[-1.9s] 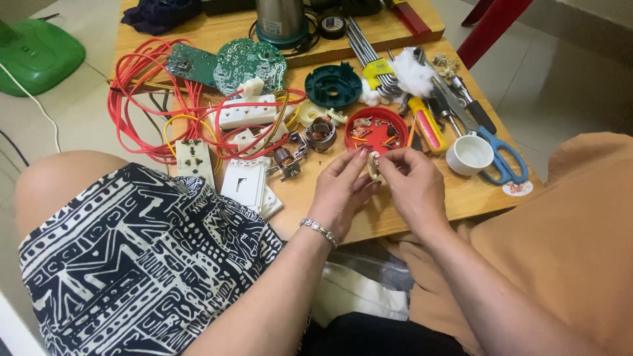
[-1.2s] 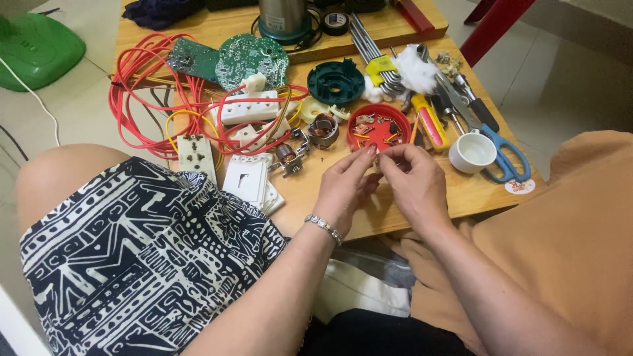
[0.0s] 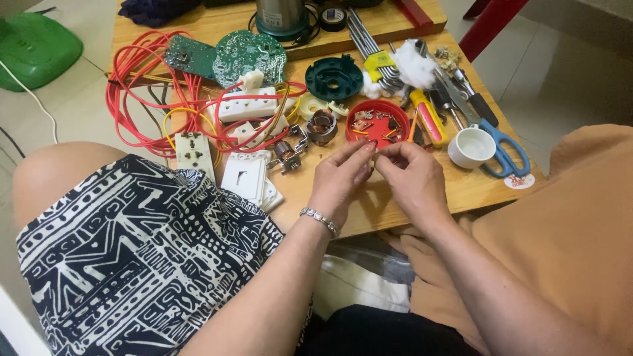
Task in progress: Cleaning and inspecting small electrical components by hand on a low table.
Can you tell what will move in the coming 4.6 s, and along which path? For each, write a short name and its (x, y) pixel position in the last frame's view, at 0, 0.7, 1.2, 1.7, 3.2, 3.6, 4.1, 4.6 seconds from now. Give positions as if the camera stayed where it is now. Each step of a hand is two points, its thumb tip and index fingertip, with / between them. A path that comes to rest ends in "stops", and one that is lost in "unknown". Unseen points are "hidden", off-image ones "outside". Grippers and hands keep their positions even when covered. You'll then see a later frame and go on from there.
small white cotton wad: hidden (374, 152) hidden hidden hidden (388, 140) (380, 145) (381, 144)
left hand: (375, 146)/(365, 142) (371, 144)/(365, 142) (379, 150)/(374, 141) (383, 153)/(375, 141) (376, 149)/(366, 129) (352, 142)/(355, 126) (363, 154)/(363, 146) (367, 142)/(372, 156)
right hand: (378, 164)/(379, 160) (374, 164)/(377, 162) (382, 159)/(386, 154) (385, 159)/(389, 151) (373, 161)/(372, 159) (390, 144)/(390, 147) (379, 150)/(383, 151) (384, 153)/(386, 146)

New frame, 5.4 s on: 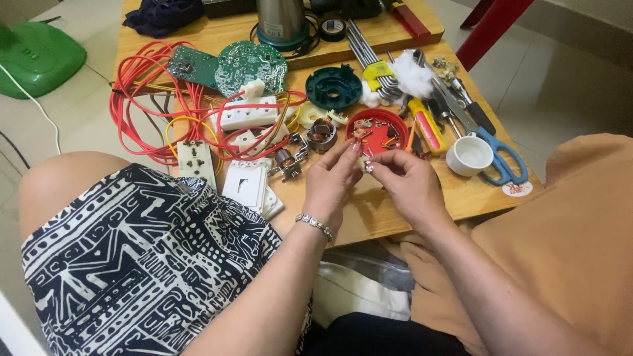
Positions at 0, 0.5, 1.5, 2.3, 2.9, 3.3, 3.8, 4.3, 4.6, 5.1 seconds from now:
cream plastic ring part: (363, 163) (378, 169) (379, 169) (363, 162) (380, 171) (372, 167) (376, 167) (377, 167) (378, 167) (369, 162)
left hand: (361, 144)/(353, 143) (375, 156)/(370, 156) (378, 158)/(370, 153) (359, 142)/(350, 140) (379, 162)/(370, 158) (372, 151)/(358, 144) (376, 153)/(364, 145) (374, 153)/(365, 148) (378, 153)/(367, 144) (363, 147)/(360, 146)
right hand: (372, 170)/(370, 163) (384, 159)/(383, 156) (384, 161)/(383, 159) (373, 172)/(371, 163) (383, 162)/(381, 157) (377, 170)/(379, 165) (379, 163)/(380, 159) (380, 161)/(380, 156) (384, 161)/(383, 159) (374, 164)/(374, 160)

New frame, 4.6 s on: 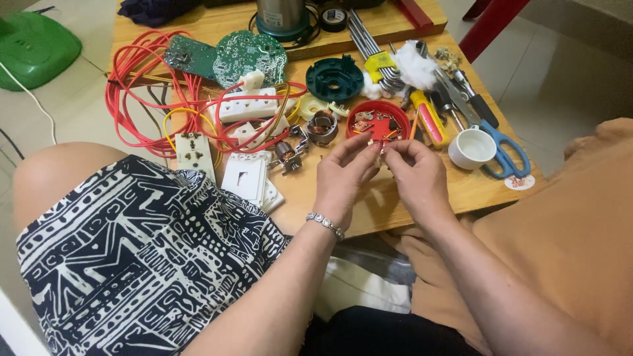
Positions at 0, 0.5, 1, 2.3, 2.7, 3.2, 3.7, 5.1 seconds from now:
cream plastic ring part: (380, 159) (370, 155) (375, 154) (368, 152) (368, 156) (369, 151) (366, 153) (368, 157)
small white cotton wad: hidden (372, 148) (385, 144) hidden hidden hidden hidden (377, 147)
left hand: (379, 145)/(368, 136) (364, 139)/(361, 138) (374, 145)/(370, 141) (360, 146)/(360, 140) (363, 147)/(361, 141) (360, 143)/(359, 152) (357, 140)/(356, 148) (354, 138)/(371, 161)

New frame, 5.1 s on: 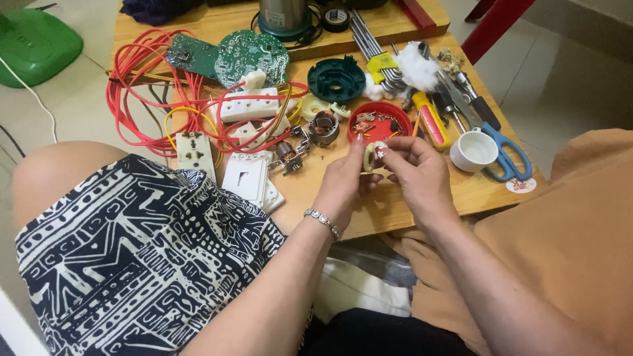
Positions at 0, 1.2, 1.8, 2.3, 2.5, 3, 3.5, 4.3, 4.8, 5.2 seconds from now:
left hand: (356, 138)/(373, 161) (373, 140)/(379, 151) (357, 132)/(368, 139) (370, 142)/(369, 146) (372, 144)/(370, 145) (367, 139)/(368, 147) (371, 140)/(363, 138) (362, 135)/(352, 127) (355, 133)/(347, 127) (363, 137)/(355, 128)
right hand: (380, 153)/(384, 144) (380, 157)/(381, 146) (390, 153)/(390, 143) (381, 160)/(381, 151) (381, 159)/(382, 152) (384, 154)/(384, 149) (377, 158)/(378, 156) (376, 158)/(376, 156) (371, 162)/(373, 154) (383, 159)/(384, 152)

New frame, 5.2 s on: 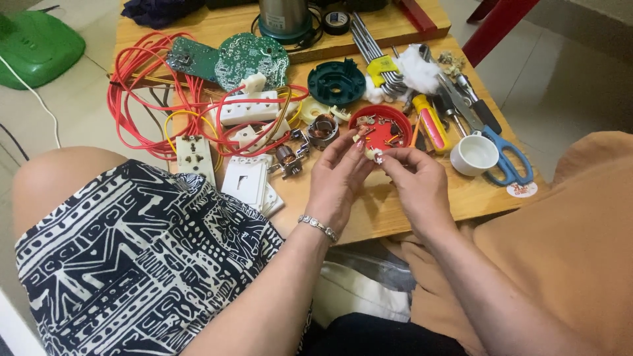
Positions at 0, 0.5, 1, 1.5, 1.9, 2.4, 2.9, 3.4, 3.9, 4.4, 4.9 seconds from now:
left hand: (362, 141)/(354, 132) (368, 145)/(360, 134) (365, 145)/(354, 134) (372, 147)/(359, 134) (362, 146)/(352, 134) (365, 146)/(361, 136) (369, 147)/(361, 138) (371, 146)/(363, 137) (381, 153)/(372, 144) (376, 153)/(370, 155) (377, 153)/(370, 152)

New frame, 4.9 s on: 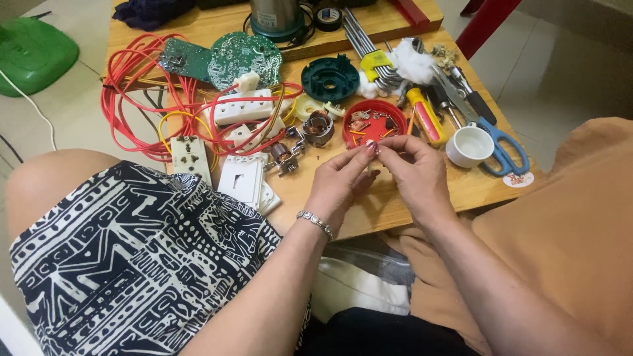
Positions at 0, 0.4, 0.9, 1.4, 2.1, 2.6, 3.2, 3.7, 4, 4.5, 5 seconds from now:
left hand: (373, 149)/(366, 148) (383, 155)/(369, 146) (385, 155)/(376, 147) (377, 151)/(366, 144) (378, 148)/(368, 141) (377, 149)/(368, 141) (379, 150)/(370, 141) (380, 150)/(370, 140) (378, 149)/(370, 139) stops

